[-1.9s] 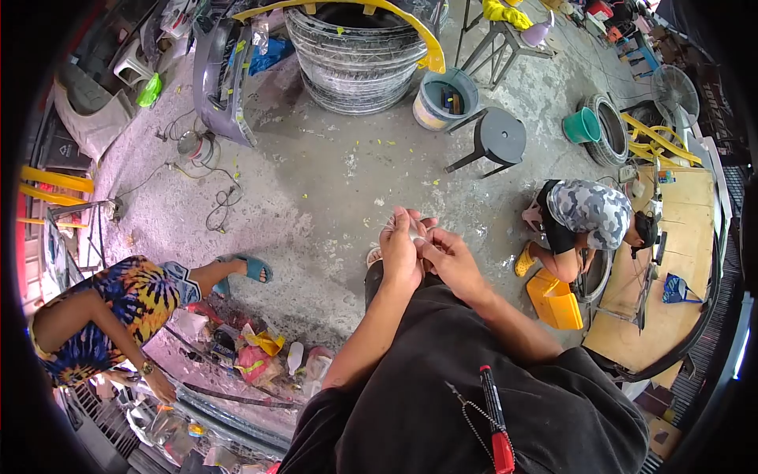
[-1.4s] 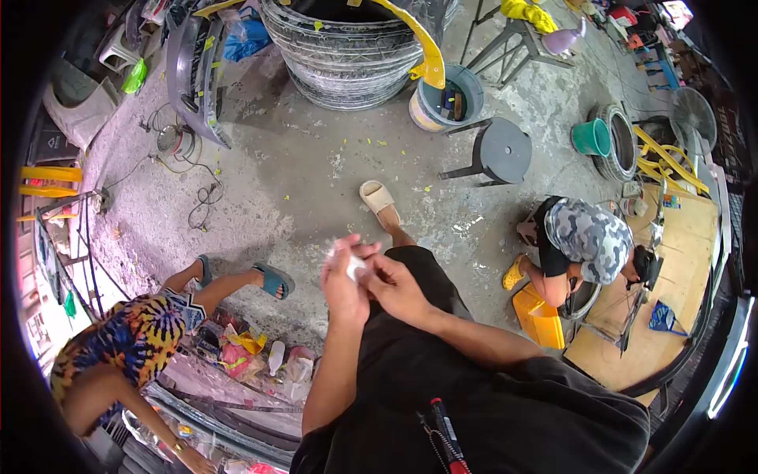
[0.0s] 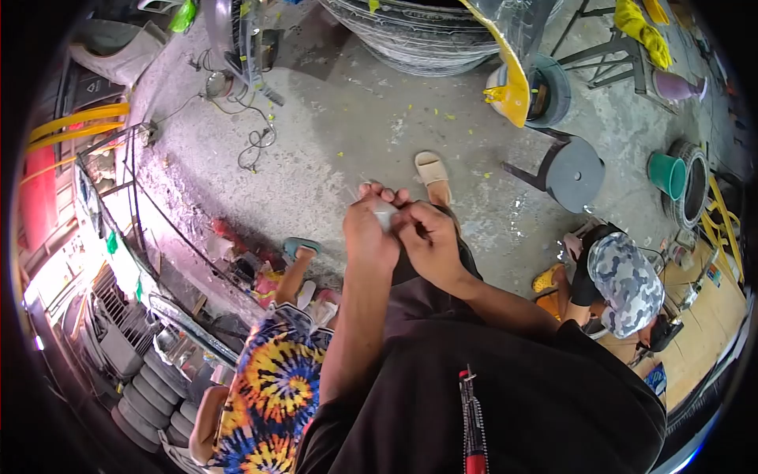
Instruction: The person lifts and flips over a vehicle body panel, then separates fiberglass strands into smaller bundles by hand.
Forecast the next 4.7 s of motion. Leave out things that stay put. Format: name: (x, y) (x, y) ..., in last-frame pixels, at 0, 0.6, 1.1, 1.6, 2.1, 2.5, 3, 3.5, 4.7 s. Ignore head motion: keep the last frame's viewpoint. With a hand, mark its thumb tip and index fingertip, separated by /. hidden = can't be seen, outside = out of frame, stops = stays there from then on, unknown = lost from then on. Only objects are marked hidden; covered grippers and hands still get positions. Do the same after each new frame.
bundle of white fiberglass strands: (383, 214) (402, 202) (388, 137) (377, 122) (390, 142) (379, 126) (402, 125) (384, 121) (418, 126)
small tuft of white fiberglass strands: hidden hidden hidden hidden hidden hidden hidden (428, 129) (443, 111)
left hand: (370, 184)/(376, 190) (392, 165)/(395, 170) (383, 119)/(393, 120) (374, 122)/(385, 113) (384, 126)/(389, 127) (378, 111)/(380, 111) (398, 110)/(406, 114) (379, 102)/(388, 109) (434, 125)/(434, 126)
right hand: (402, 221)/(401, 221) (413, 206)/(416, 206) (421, 151)/(421, 152) (383, 134)/(387, 134) (399, 141)/(401, 138) (419, 143)/(420, 143) (411, 130)/(414, 130) (431, 137)/(430, 140) (446, 120)/(444, 123)

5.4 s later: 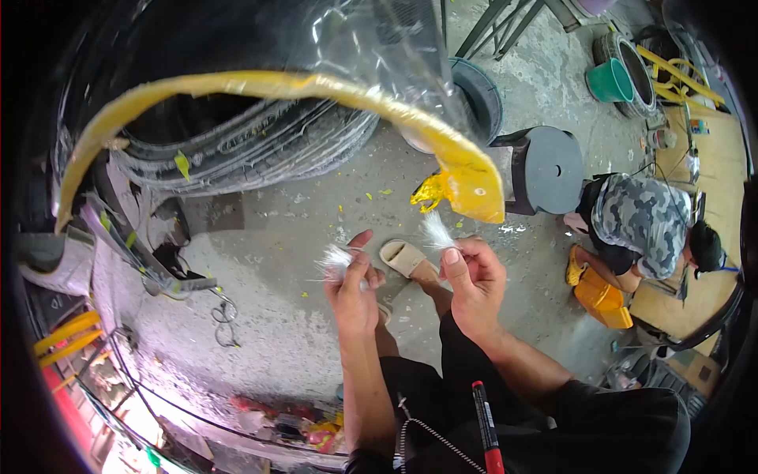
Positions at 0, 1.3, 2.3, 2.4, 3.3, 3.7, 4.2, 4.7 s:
bundle of white fiberglass strands: (340, 261) (392, 185) (373, 173) (378, 172) (386, 166) (320, 201) (354, 280) (439, 278)
small tuft of white fiberglass strands: (438, 232) (441, 196) (439, 192) (439, 192) (443, 191) (437, 195) stops
left hand: (361, 254)/(358, 250) (440, 192)/(430, 173) (420, 189)/(410, 160) (427, 192)/(418, 159) (436, 188)/(426, 156) (340, 214)/(346, 185) (342, 254)/(360, 260) (430, 281)/(453, 248)
right hand: (450, 253)/(446, 252) (447, 219)/(450, 221) (458, 209)/(534, 186) (452, 212)/(534, 186) (445, 206)/(531, 178) (479, 244)/(555, 210) (409, 286)/(411, 272) (451, 293)/(447, 295)

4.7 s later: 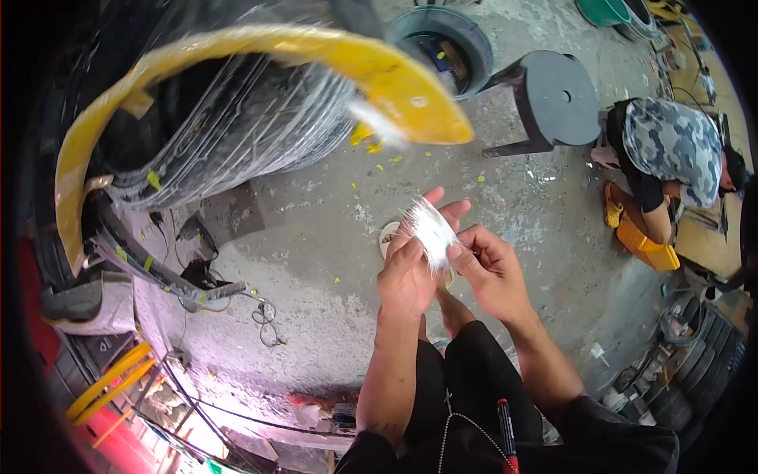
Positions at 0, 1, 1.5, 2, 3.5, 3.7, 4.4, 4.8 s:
bundle of white fiberglass strands: (431, 232) (521, 214) (479, 224) (462, 244) (479, 232) (476, 231) (433, 219) (459, 229)
left hand: (410, 237)/(442, 194) (519, 194)/(525, 202) (472, 203)/(481, 212) (449, 218)/(472, 222) (467, 233)/(479, 207) (479, 219)/(490, 220) (423, 195)/(439, 201) (447, 215)/(484, 218)
right hand: (451, 249)/(449, 252) (551, 240)/(545, 242) (500, 235)/(500, 223) (478, 246)/(474, 245) (493, 238)/(485, 244) (489, 243)/(480, 251) (501, 272)/(496, 277) (469, 247)/(468, 248)

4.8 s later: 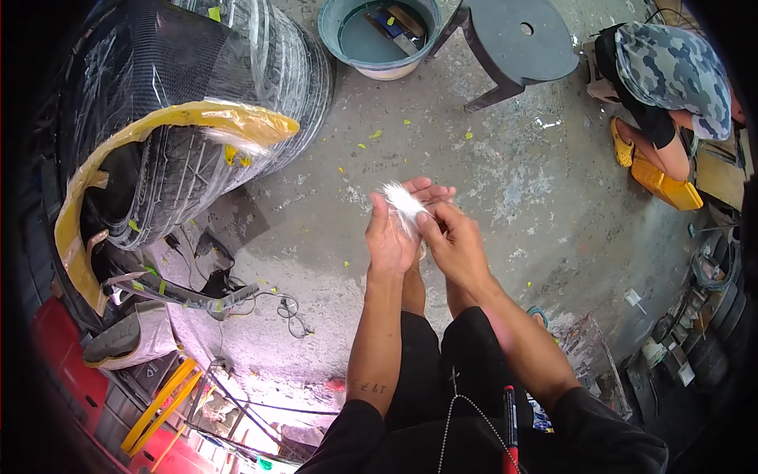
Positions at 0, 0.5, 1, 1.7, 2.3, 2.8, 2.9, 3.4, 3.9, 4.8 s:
bundle of white fiberglass strands: (404, 203) (414, 214) (430, 199) (422, 197) (389, 180) (401, 188) (407, 193) (423, 197) (385, 251) (322, 276)
left hand: (377, 193)/(427, 186) (397, 186)/(416, 199) (398, 187)/(432, 183) (392, 183)/(429, 176) (378, 166)/(397, 166) (402, 184)/(428, 186) (396, 179)/(419, 185) (405, 184)/(434, 189) (364, 220)/(375, 234) (304, 250)/(326, 257)
right hand: (423, 220)/(425, 220) (429, 238)/(439, 210) (446, 210)/(441, 221) (439, 210)/(438, 219) (452, 209)/(446, 214) (426, 200)/(426, 198) (429, 205)/(435, 199) (439, 216)/(433, 210) (404, 271)/(405, 263) (335, 288)/(348, 278)

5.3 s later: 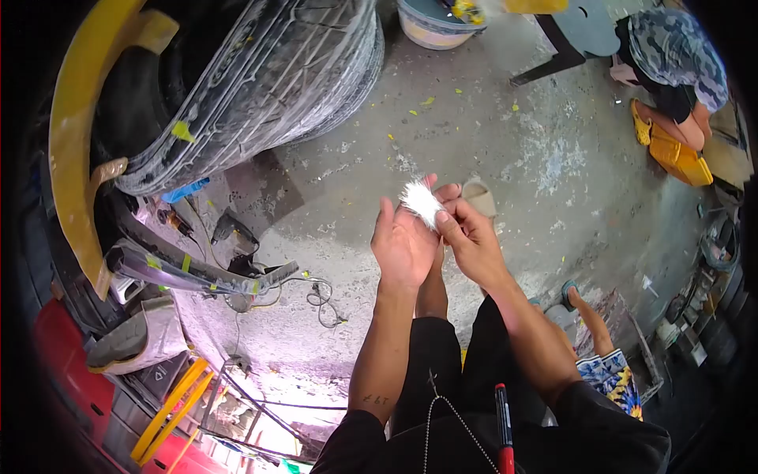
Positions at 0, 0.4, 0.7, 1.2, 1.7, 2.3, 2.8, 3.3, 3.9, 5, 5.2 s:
bundle of white fiberglass strands: (422, 204) (422, 214) (445, 213) (450, 198) (432, 216) (428, 210) (432, 228) (448, 219) (443, 215) (423, 222) (412, 228)
left hand: (376, 195)/(436, 181) (404, 197)/(426, 199) (424, 191)/(441, 192) (423, 183)/(454, 175) (424, 196)/(440, 194) (429, 211)/(432, 195) (413, 209)/(434, 206) (425, 214)/(449, 191) (428, 200)/(450, 205) (402, 213)/(433, 200) (395, 209)/(416, 206)
right hand: (439, 215)/(437, 223) (438, 228)/(438, 229) (460, 221)/(461, 224) (471, 217)/(466, 220) (449, 227)/(455, 222) (448, 225)/(445, 222) (447, 232)/(442, 232) (462, 228)/(455, 230) (457, 233)/(458, 238) (432, 241)/(442, 237) (447, 239)/(455, 233)

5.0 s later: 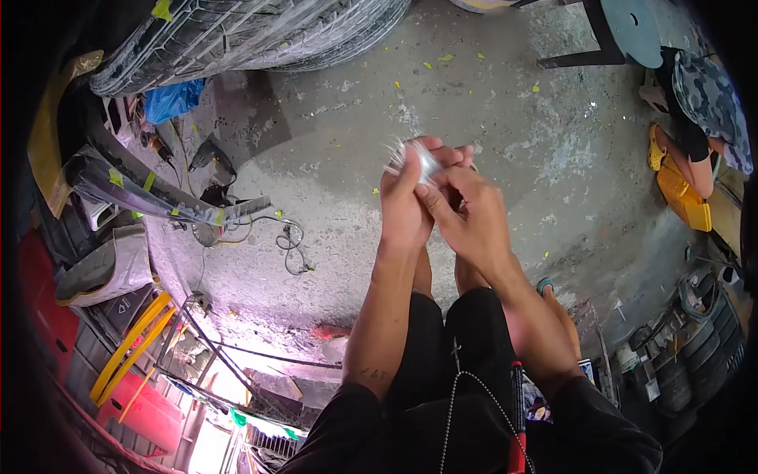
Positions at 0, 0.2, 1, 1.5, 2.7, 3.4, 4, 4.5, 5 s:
bundle of white fiberglass strands: (419, 164) (405, 169) (398, 181) (435, 187) (523, 193) (525, 199) (512, 190) (512, 188) (497, 205)
left hand: (397, 147)/(437, 141) (389, 141)/(415, 144) (365, 151)/(375, 151) (404, 165)/(416, 161) (507, 162)/(521, 176) (528, 179)/(541, 193) (504, 169)/(513, 179) (505, 167)/(517, 178) (477, 170)/(485, 180)
right hand: (426, 189)/(438, 187) (444, 190)/(454, 186) (444, 204)/(446, 202) (464, 208)/(463, 204) (537, 212)/(530, 192) (528, 204)/(516, 207) (526, 210)/(516, 204) (525, 207)/(518, 204) (520, 224)/(518, 215)

